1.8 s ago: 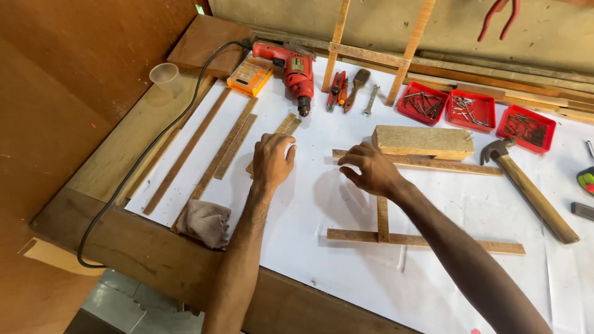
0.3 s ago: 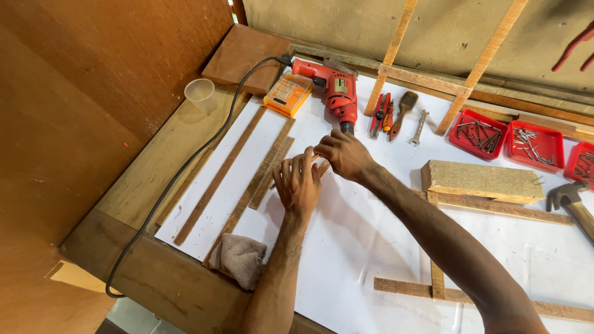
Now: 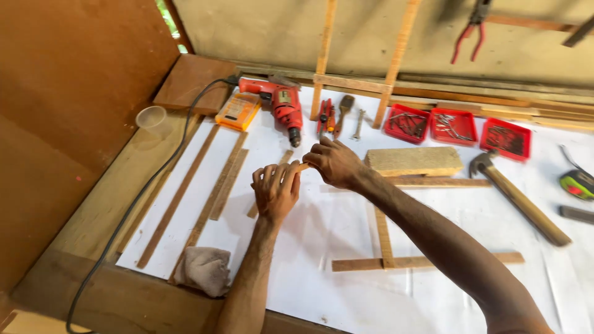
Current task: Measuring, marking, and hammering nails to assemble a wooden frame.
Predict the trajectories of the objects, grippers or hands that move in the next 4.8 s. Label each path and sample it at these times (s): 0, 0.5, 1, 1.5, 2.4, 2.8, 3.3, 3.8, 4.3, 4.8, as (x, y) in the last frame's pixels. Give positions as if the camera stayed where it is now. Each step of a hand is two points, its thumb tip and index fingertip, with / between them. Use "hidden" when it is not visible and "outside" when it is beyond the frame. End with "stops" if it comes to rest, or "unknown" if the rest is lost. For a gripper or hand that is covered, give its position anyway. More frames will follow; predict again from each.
short wooden strip: (297, 169) (451, 210) outside outside stops
black and green tape measure: (577, 185) (577, 185) (577, 185) (577, 185) (577, 185) (580, 185) (565, 181) (446, 207) (422, 234) (432, 221)
red pencil: hidden outside outside outside outside outside outside (518, 239) (499, 269) (512, 234)
H-shaped wooden frame: (381, 225) (381, 225) (381, 225) (381, 225) (381, 225) (381, 225) (381, 225) (387, 211) (373, 224) (367, 228)
left hand: (298, 171)/(296, 161) (451, 220)/(455, 210) (575, 273)/(590, 260) outside outside (589, 201)/outside outside (478, 218)/(459, 214) (452, 248)/(435, 247) (461, 229)/(435, 233)
right hand: (309, 166)/(307, 161) (449, 223)/(454, 198) outside outside outside outside outside (504, 265)/(498, 243) (484, 287)/(480, 269) (497, 235)/(494, 230)

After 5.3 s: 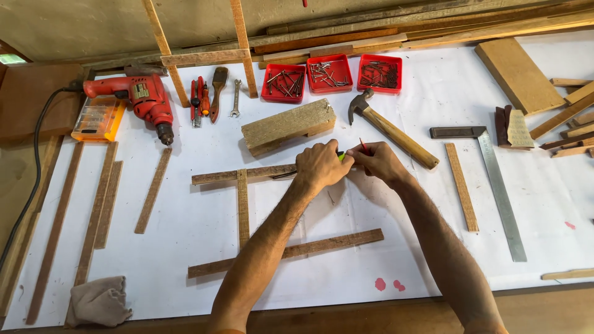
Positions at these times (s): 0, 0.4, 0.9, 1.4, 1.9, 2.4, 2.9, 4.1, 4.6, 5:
black and green tape measure: (338, 158) (335, 157) (321, 162) (320, 163) (317, 162) (312, 162) (294, 168) stops
red pencil: (366, 150) (359, 149) (388, 145) (387, 149) (381, 153) (384, 152) (376, 157) (334, 146) stops
left hand: (350, 159)/(332, 153) (351, 158)/(335, 157) (336, 161)/(318, 159) (327, 168)/(315, 169) (324, 168)/(313, 168) (320, 168)/(310, 169) (300, 172)/(290, 178) stops
right hand: (350, 153)/(350, 160) (350, 149)/(352, 164) (368, 153)/(372, 158) (368, 162)/(382, 163) (366, 168)/(371, 156) (369, 163)/(373, 157) (364, 166)/(370, 157) (331, 140)/(329, 152) (332, 140)/(331, 155) (331, 141)/(330, 158)

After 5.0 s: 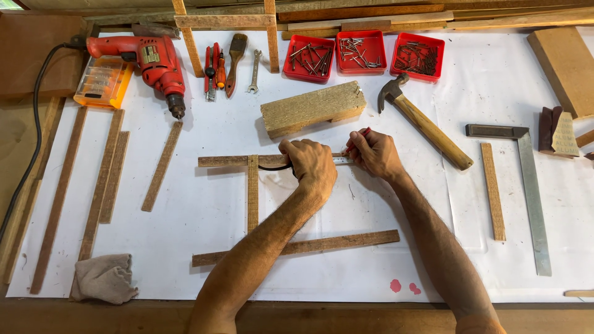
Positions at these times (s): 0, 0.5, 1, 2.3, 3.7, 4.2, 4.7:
black and green tape measure: (314, 161) (314, 162) (313, 162) (316, 155) (490, 112) (482, 99) (482, 99)
red pencil: (357, 139) (357, 140) (358, 139) (378, 141) (541, 126) (557, 142) (592, 136)
metal try square with black handle: (531, 186) (531, 186) (531, 186) (531, 186) (531, 186) (545, 181) (574, 203)
left hand: (320, 162)/(304, 165) (319, 163)/(305, 167) (319, 165)/(305, 166) (337, 153)/(319, 146) (491, 138)/(502, 110) (504, 134)/(514, 123) (533, 133)/(535, 112)
right hand: (354, 132)/(350, 150) (354, 134)/(350, 151) (353, 133)/(350, 151) (366, 152)/(368, 146) (523, 129)/(528, 121) (521, 155)/(538, 150) (549, 145)/(575, 134)

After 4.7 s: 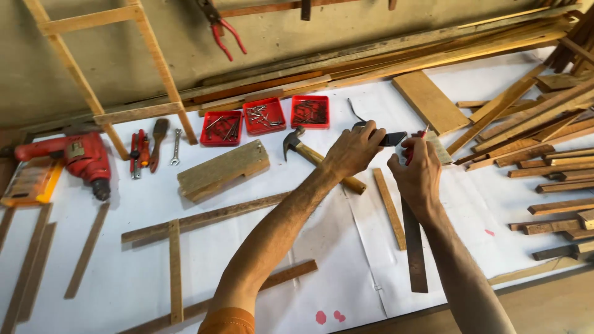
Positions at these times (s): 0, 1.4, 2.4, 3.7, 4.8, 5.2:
red pencil: (416, 144) (273, 189) (276, 188) (277, 186) (269, 194) (268, 194)
metal try square with black handle: (408, 197) (246, 245) (247, 240) stops
left hand: (383, 149)/(379, 135) (237, 205)/(237, 190) (240, 211)/(240, 193) stops
right hand: (394, 156)/(405, 145) (265, 203)/(264, 192) (268, 202)/(267, 192) (267, 187)/(264, 184) (260, 192)/(263, 193) (258, 191)/(261, 192)

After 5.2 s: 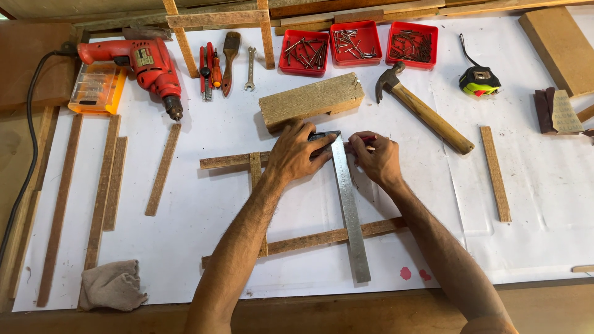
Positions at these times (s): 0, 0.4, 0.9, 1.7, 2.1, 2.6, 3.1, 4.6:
red pencil: (363, 143) (363, 142) (363, 143) (365, 144) (375, 158) (462, 171) (571, 155) (386, 124)
metal try square with black handle: (346, 191) (346, 191) (347, 192) (349, 192) (343, 200) (455, 190) (554, 171) (545, 163)
left hand: (332, 156)/(332, 138) (333, 156)/(332, 138) (333, 156)/(333, 137) (334, 157)/(335, 138) (335, 161)/(331, 130) (420, 145)/(409, 123) (503, 129)/(525, 105) (313, 152)/(312, 138)
right hand: (353, 138)/(353, 139) (355, 139)/(353, 141) (354, 138)/(352, 139) (359, 139)/(356, 145) (365, 155)/(358, 153) (434, 170)/(434, 163) (541, 155)/(556, 143) (372, 144)/(378, 132)

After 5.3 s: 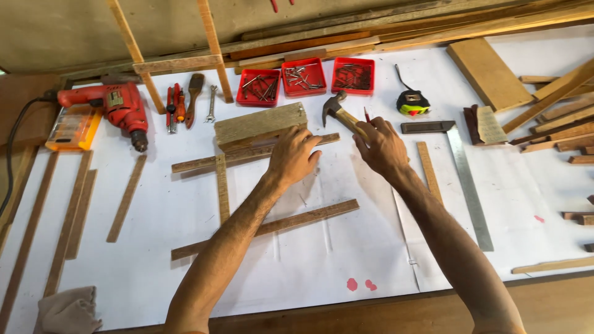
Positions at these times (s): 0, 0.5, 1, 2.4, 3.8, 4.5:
black and green tape measure: (413, 103) (413, 103) (420, 104) (308, 209) (266, 124) (261, 193)
red pencil: (368, 118) (445, 97) (442, 95) (354, 179) (316, 84) (328, 178)
H-shaped wooden frame: (223, 198) (228, 193) (228, 193) (228, 193) (228, 193) (222, 173)
thick wooden block: (261, 126) (261, 126) (261, 126) (261, 126) (266, 104) (267, 102)
left hand: (320, 154)/(318, 139) (410, 125)/(415, 99) (418, 119)/(428, 96) (332, 214)/(327, 216) (274, 125)/(272, 124) (273, 198)/(276, 195)
right hand: (354, 138)/(357, 127) (420, 120)/(434, 104) (427, 111)/(432, 105) (349, 204)/(349, 190) (300, 116)/(306, 87) (323, 198)/(324, 189)

